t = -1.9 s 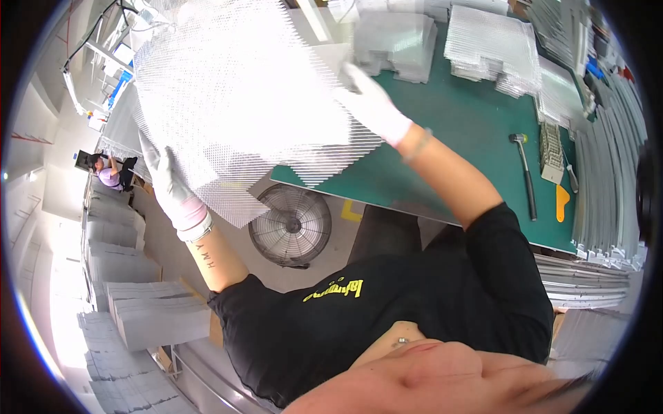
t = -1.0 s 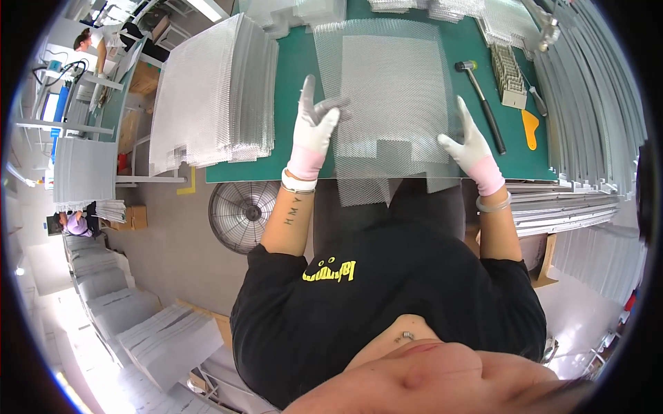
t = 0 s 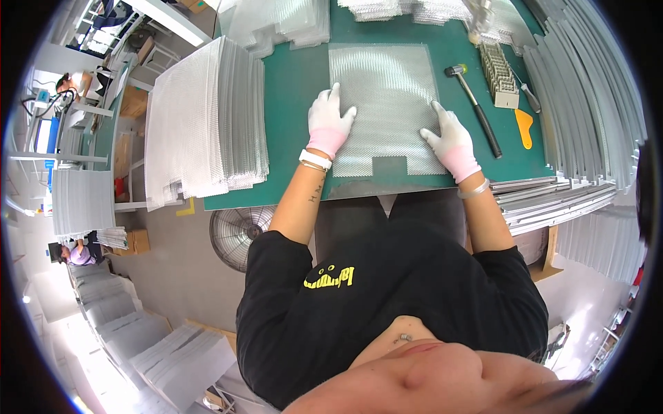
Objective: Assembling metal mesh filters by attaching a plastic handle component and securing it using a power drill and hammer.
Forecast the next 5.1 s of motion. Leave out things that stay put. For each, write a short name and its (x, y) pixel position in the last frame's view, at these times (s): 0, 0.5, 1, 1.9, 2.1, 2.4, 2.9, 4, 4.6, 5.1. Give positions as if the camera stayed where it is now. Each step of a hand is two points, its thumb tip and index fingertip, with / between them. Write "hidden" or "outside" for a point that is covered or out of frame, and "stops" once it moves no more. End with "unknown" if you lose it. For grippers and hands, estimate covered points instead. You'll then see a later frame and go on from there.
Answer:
notched coarse metal mesh sheet: outside outside outside (383, 42) (386, 106) (385, 113) stops
notched fine metal mesh sheet: (275, 16) (275, 16) (275, 16) (275, 16) (275, 16) (275, 16) (275, 16) (276, 3) (264, 3) (320, 58)
right hand: (424, 131)/(436, 101) (427, 125)/(437, 104) outside (454, 107)/(462, 72) (441, 154)/(450, 122) (434, 150)/(441, 122) (430, 151)/(438, 124) (431, 151)/(429, 126) unknown

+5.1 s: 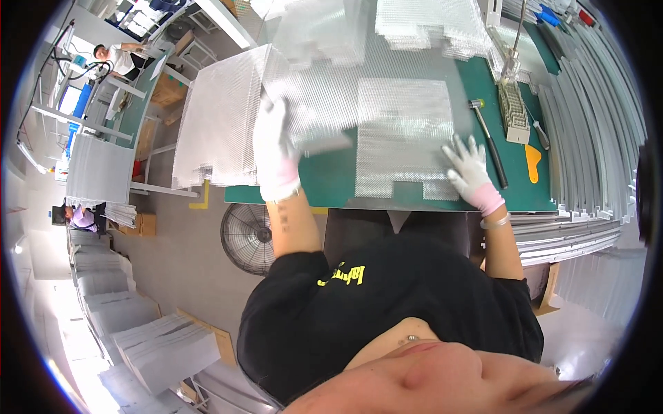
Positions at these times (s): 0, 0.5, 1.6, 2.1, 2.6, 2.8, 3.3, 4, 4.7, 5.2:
notched fine metal mesh sheet: (357, 78) (409, 118) (408, 136) (409, 136) (409, 136) (409, 136) (409, 136) (409, 136) hidden hidden
notched silver metal mesh panel: (509, 46) (509, 46) (509, 46) (509, 46) (518, 40) (523, 38) (522, 33) (345, 77) (405, 136) (408, 136)
left hand: (286, 103)/(284, 89) (379, 164)/(354, 135) (377, 167)/(350, 137) (382, 171)/(375, 140) (380, 169)/(374, 140) unknown
right hand: (448, 174)/(448, 146) (454, 169)/(483, 130) (446, 166)/(454, 144) (499, 67)/(511, 72) (522, 31)/(542, 47) (521, 28)/(543, 39) (531, 19)/(554, 34) (427, 172)/(459, 130) (444, 172)/(464, 143) (448, 172)/(456, 154)

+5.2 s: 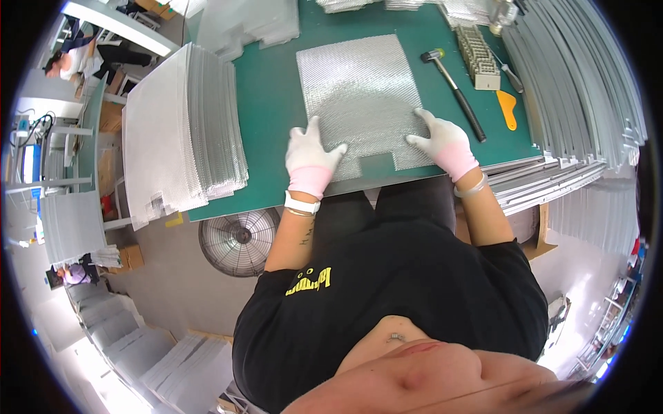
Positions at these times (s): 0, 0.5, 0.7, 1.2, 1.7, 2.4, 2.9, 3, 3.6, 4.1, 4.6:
notched silver metal mesh panel: (363, 106) (367, 134) (363, 133) (367, 132) (366, 133) (368, 132) (366, 128) (368, 124) (369, 133) (371, 140) (368, 131)
gray plastic handle: (487, 79) (486, 79) (471, 123) (364, 215) (393, 208) (386, 204) (386, 198) (385, 198) (406, 190) (402, 188) (390, 188)
left hand: (344, 146)/(315, 116) (344, 174)/(332, 144) (321, 211)/(316, 204) (340, 191)/(347, 191) (363, 202)/(371, 200) (374, 201)/(381, 205) (372, 228)/(381, 221) (378, 219)/(386, 212) (405, 178)/(408, 148) (399, 181)/(406, 154) (392, 174)/(398, 150)
right hand: (416, 135)/(421, 113) (488, 86)/(491, 73) (473, 125)/(478, 119) (370, 219)/(372, 194) (397, 207)/(386, 199) (405, 190)/(399, 188) (394, 200)/(385, 196) (390, 202)/(377, 202) (419, 170)/(409, 169) (403, 176)/(400, 174) (395, 173)/(382, 181)

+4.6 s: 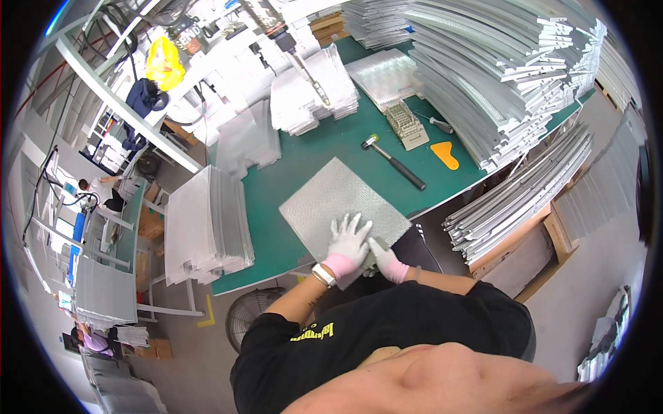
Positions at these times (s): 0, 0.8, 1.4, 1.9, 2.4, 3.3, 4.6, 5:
notched silver metal mesh panel: (343, 215) (345, 207) (330, 191) (330, 191) (330, 191) (330, 191) (326, 176) (332, 170)
gray plastic handle: (371, 256) (368, 250) (334, 229) (334, 229) (334, 229) (334, 229) (331, 203) (334, 200)
aluminum frame strip: hidden hidden hidden (488, 205) (348, 239) (392, 233) (393, 230) (395, 228)
left hand: (367, 243)/(368, 223) (358, 234)/(360, 214) (387, 281)/(395, 270) (392, 273)/(397, 263) (219, 261)/(250, 242) (352, 251)/(361, 246) (368, 190)/(369, 185) (370, 187)/(372, 184)
right hand: (368, 240)/(362, 251) (366, 255)/(359, 268) (470, 234)/(465, 231) (440, 240)/(436, 234) (489, 200)/(465, 200) (371, 190)/(364, 196) (391, 236)/(390, 214) (394, 236)/(395, 214)

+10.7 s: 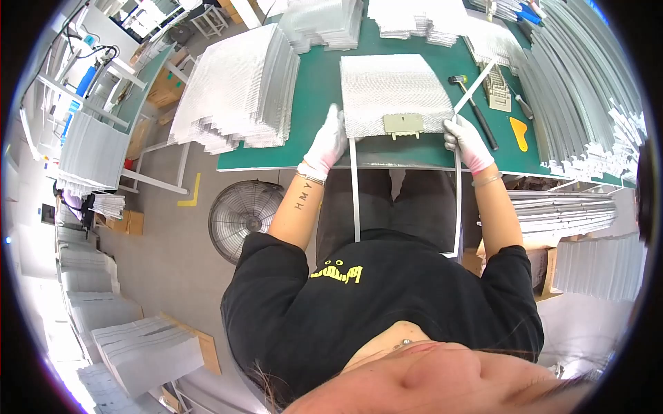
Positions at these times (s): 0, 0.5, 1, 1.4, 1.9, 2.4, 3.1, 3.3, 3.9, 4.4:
notched silver metal mesh panel: (394, 95) (401, 63) (367, 58) outside outside outside outside (390, 2) (388, 34) (397, 66)
gray plastic handle: (403, 124) (417, 126) (394, 137) (366, 64) (405, 45) (395, 48) (389, 85) (389, 88) (387, 106) (387, 124)
aluminum frame strip: (458, 186) (471, 189) (458, 175) (450, 118) (451, 107) (447, 107) (440, 124) (443, 116) (440, 110) (442, 120)
left hand: (347, 114)/(357, 108) (353, 134)/(345, 115) (309, 164)/(265, 127) (250, 83)/(242, 63) (313, 54)/(303, 47) (310, 62)/(294, 38) (335, 87)/(330, 75) (326, 76)/(323, 54) (325, 76)/(317, 87) (338, 101)/(334, 89)
right hand: (444, 120)/(448, 122) (473, 122)/(472, 121) (463, 126)/(459, 100) (461, 68)/(453, 31) (472, 48)/(473, 28) (462, 55)/(468, 46) (442, 87)/(442, 75) (455, 76)/(455, 52) (462, 75)/(460, 63) (448, 95)/(448, 82)

